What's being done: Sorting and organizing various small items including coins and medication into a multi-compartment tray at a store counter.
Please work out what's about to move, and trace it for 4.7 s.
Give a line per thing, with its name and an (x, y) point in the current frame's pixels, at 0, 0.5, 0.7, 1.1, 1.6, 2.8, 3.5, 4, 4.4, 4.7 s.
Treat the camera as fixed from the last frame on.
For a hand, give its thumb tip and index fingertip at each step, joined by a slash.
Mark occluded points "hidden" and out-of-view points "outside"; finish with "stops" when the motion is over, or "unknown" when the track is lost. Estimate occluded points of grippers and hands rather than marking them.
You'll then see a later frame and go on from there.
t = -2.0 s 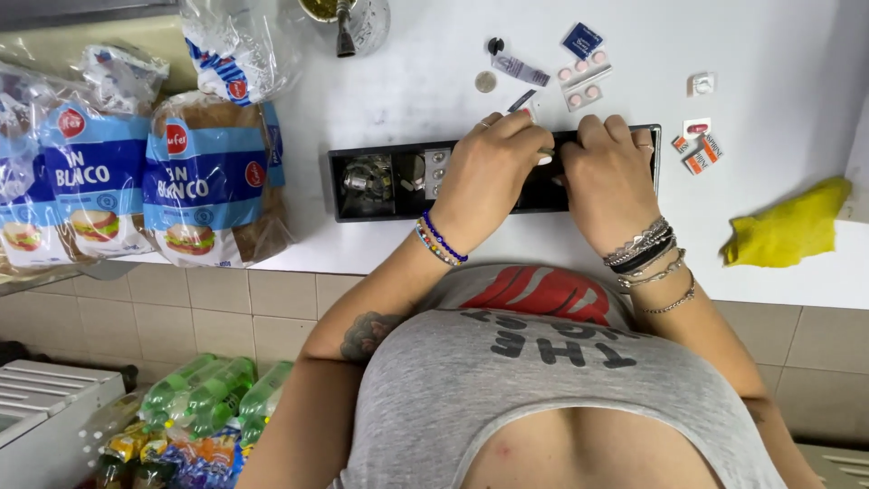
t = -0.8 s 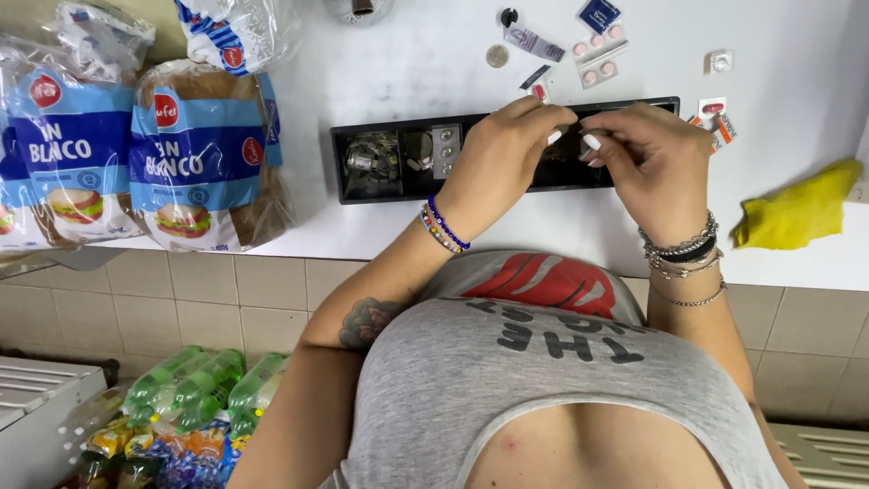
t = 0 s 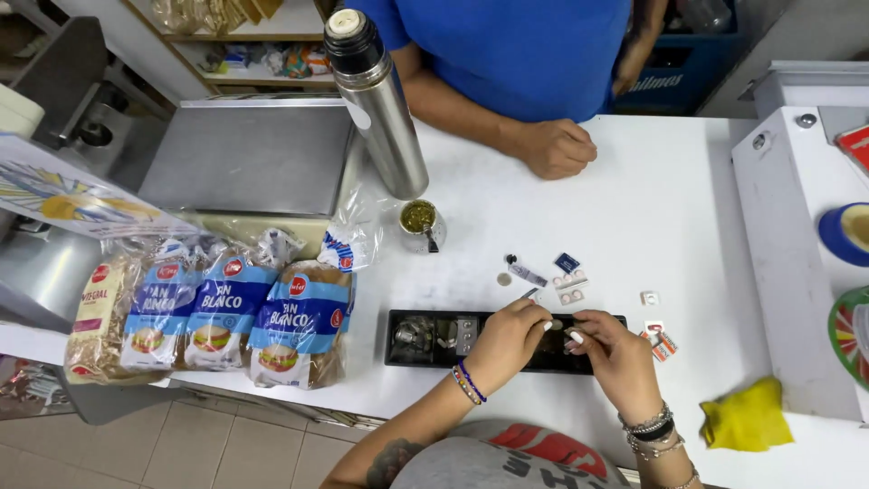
small bunch of brass coins: (572, 334) (559, 333) (557, 336) (570, 339) (570, 333) (580, 311) (529, 291) (497, 279) stops
blue ring: hidden hidden hidden hidden hidden hidden (501, 331) (501, 335) (505, 341) (488, 294)
left hand: (543, 323)/(553, 319) (540, 332)/(561, 331) (543, 335)/(550, 342) (543, 323)/(550, 317) (542, 321)/(553, 313) (531, 308)/(538, 303) (494, 278)/(504, 239) (485, 351)/(495, 353) (492, 356)/(492, 354) (477, 300)/(468, 295)
right hand: (582, 337)/(575, 319) (569, 341)/(567, 328) (583, 350)/(561, 335) (578, 334)/(571, 327) (575, 328)/(570, 325) (593, 311)/(585, 308) (534, 275)/(524, 248) (606, 358)/(582, 348) (594, 364)/(574, 357) (593, 368)/(574, 363)

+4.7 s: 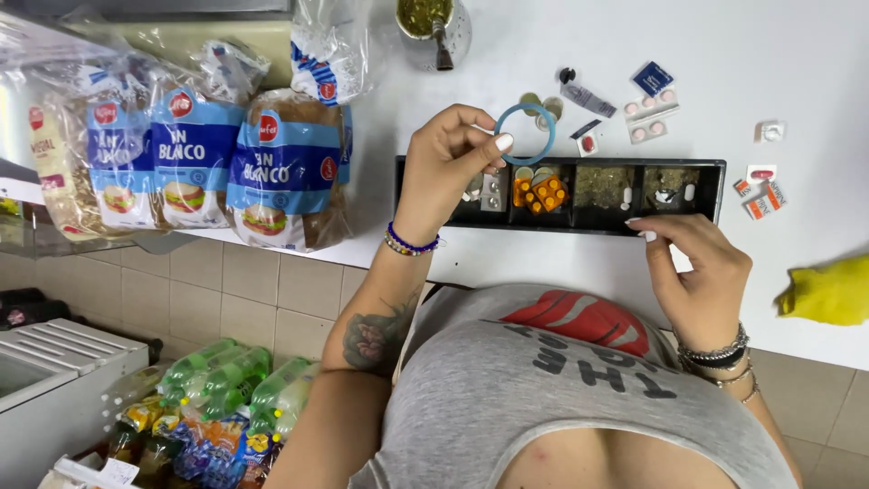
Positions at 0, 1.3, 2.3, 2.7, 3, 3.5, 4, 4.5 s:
blue ring: (524, 133) (497, 112) stops
orange pill blister packs: (540, 194) (546, 193) (549, 207) (577, 211) (588, 204) (606, 111) (649, 117) (665, 116)
left hand: (507, 142)/(494, 134) (540, 227)/(535, 193) (528, 203)/(532, 202) (574, 202)/(578, 193) (576, 202)/(579, 182) (523, 192)/(534, 187) (538, 201)/(544, 198) (539, 241)/(549, 216)
right hand: (661, 234)/(635, 227) (558, 224)/(549, 199) (588, 206)/(586, 198) (620, 185)/(576, 192) (609, 177)/(578, 177) (592, 122)/(589, 106) (646, 131)/(649, 95) (701, 181)/(697, 168)

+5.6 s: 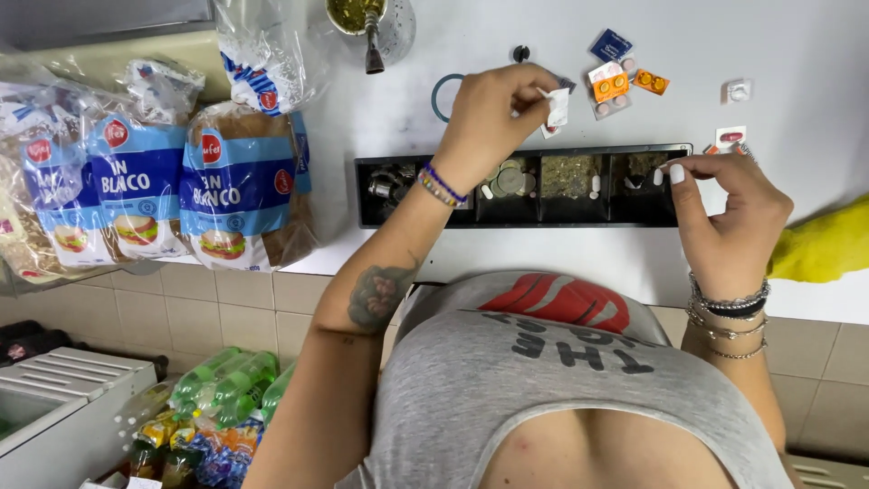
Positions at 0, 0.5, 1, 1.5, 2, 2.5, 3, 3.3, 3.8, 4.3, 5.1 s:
small white pill blister pack: (557, 107) (576, 99) stops
large silver coin: hidden hidden hidden (535, 187) (530, 196) (560, 188) (580, 285) (579, 331) (612, 356) (611, 353) (621, 320)
left hand: (548, 105)/(560, 93) (472, 194)/(488, 192) (499, 185)/(505, 190) (517, 182)/(524, 177) (528, 213)/(528, 163) (499, 180)/(486, 192) (500, 191)/(520, 184) (507, 183)/(513, 187) (513, 172)/(512, 193) (509, 166)/(512, 184) (503, 173)/(511, 172)
right hand: (680, 165)/(676, 170) (696, 186)/(684, 174) (693, 192)/(679, 184) (612, 206)/(615, 202) (547, 192)/(545, 191) (582, 190)/(572, 187) (613, 282)/(599, 288) (616, 345)/(604, 350) (644, 370)/(634, 379) (642, 363)/(634, 369) (669, 312)/(695, 315)

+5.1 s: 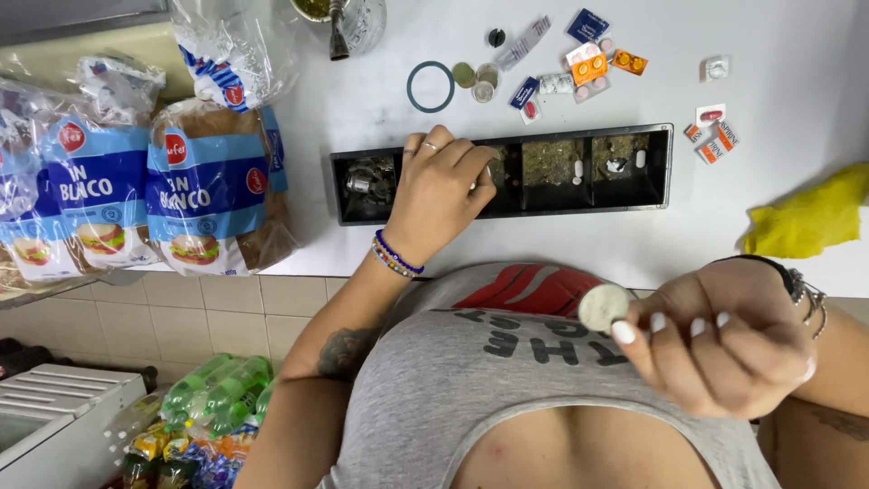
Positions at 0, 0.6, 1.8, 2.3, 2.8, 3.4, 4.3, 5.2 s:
large silver coin: (604, 308) (656, 11) (641, 35) hidden hidden hidden hidden hidden
stack of gold and silver coins: (496, 168) (491, 173) (534, 196) (500, 172) (535, 164) (508, 177) (527, 169) (483, 163)
left hand: (481, 165)/(489, 163) (478, 170)/(493, 158) (467, 162)/(475, 178) (480, 164)/(484, 164) (457, 158)/(460, 170) (490, 170)/(488, 178) (468, 168)/(475, 170) (472, 166)/(466, 166)
right hand: (652, 297)/(678, 299) outside/(685, 10) (542, 198)/(544, 198) (511, 171)/(515, 165) (531, 164)/(529, 150) (508, 179)/(509, 169) (521, 175)/(522, 155) (482, 169)/(494, 142)

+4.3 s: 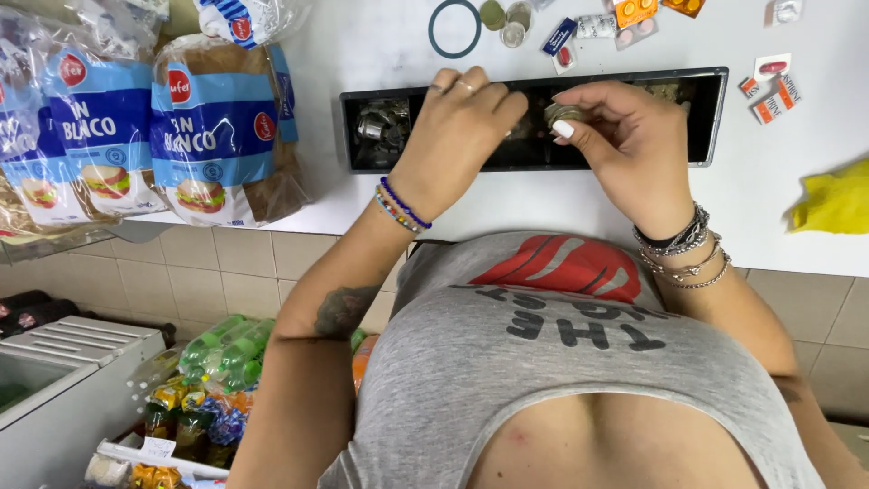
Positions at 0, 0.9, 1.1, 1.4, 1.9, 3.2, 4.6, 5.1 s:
stack of gold and silver coins: (563, 117) (514, 107) (516, 130) (526, 131) (536, 113) hidden hidden (524, 106)
left hand: (496, 115)/(504, 117) (503, 108)/(496, 109) (508, 137)/(493, 118) (519, 143)/(539, 131) (524, 102)/(543, 85) (514, 100)/(534, 89) (538, 112)/(542, 96) (519, 101)/(529, 99)
right hand: (556, 123)/(558, 99) (513, 114)/(529, 81) (515, 133)/(516, 108) (524, 125)/(524, 107) (508, 112)/(524, 76) (510, 97)/(503, 65) (506, 111)/(509, 89) (507, 114)/(509, 73)

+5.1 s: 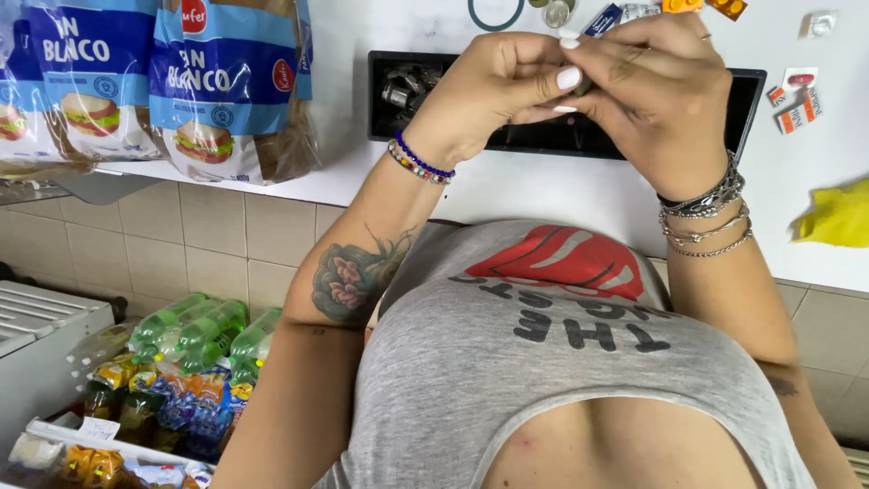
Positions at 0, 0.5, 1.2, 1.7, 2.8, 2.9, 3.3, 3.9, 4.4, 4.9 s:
stack of gold and silver coins: (580, 83) (570, 85) (587, 72) (594, 73) (597, 40) (597, 37) outside outside outside outside
silver pill blister pack: hidden hidden hidden hidden hidden hidden (485, 79) (443, 55) outside outside
left hand: (578, 76)/(582, 78) (568, 79)/(591, 67) (596, 90)/(612, 41) (599, 94)/(616, 57) (578, 82)/(579, 10) (526, 28)/outside (500, 128)/(478, 107) (450, 76)/(441, 51) (420, 6)/outside (374, 57)/(385, 38)
right hand: (562, 89)/(571, 46) (552, 94)/(561, 44) (573, 88)/(586, 35) (583, 85)/(597, 32) (556, 74)/(564, 54) (587, 43)/(589, 12) outside outside (510, 103)/(507, 122) (496, 70)/(497, 94)

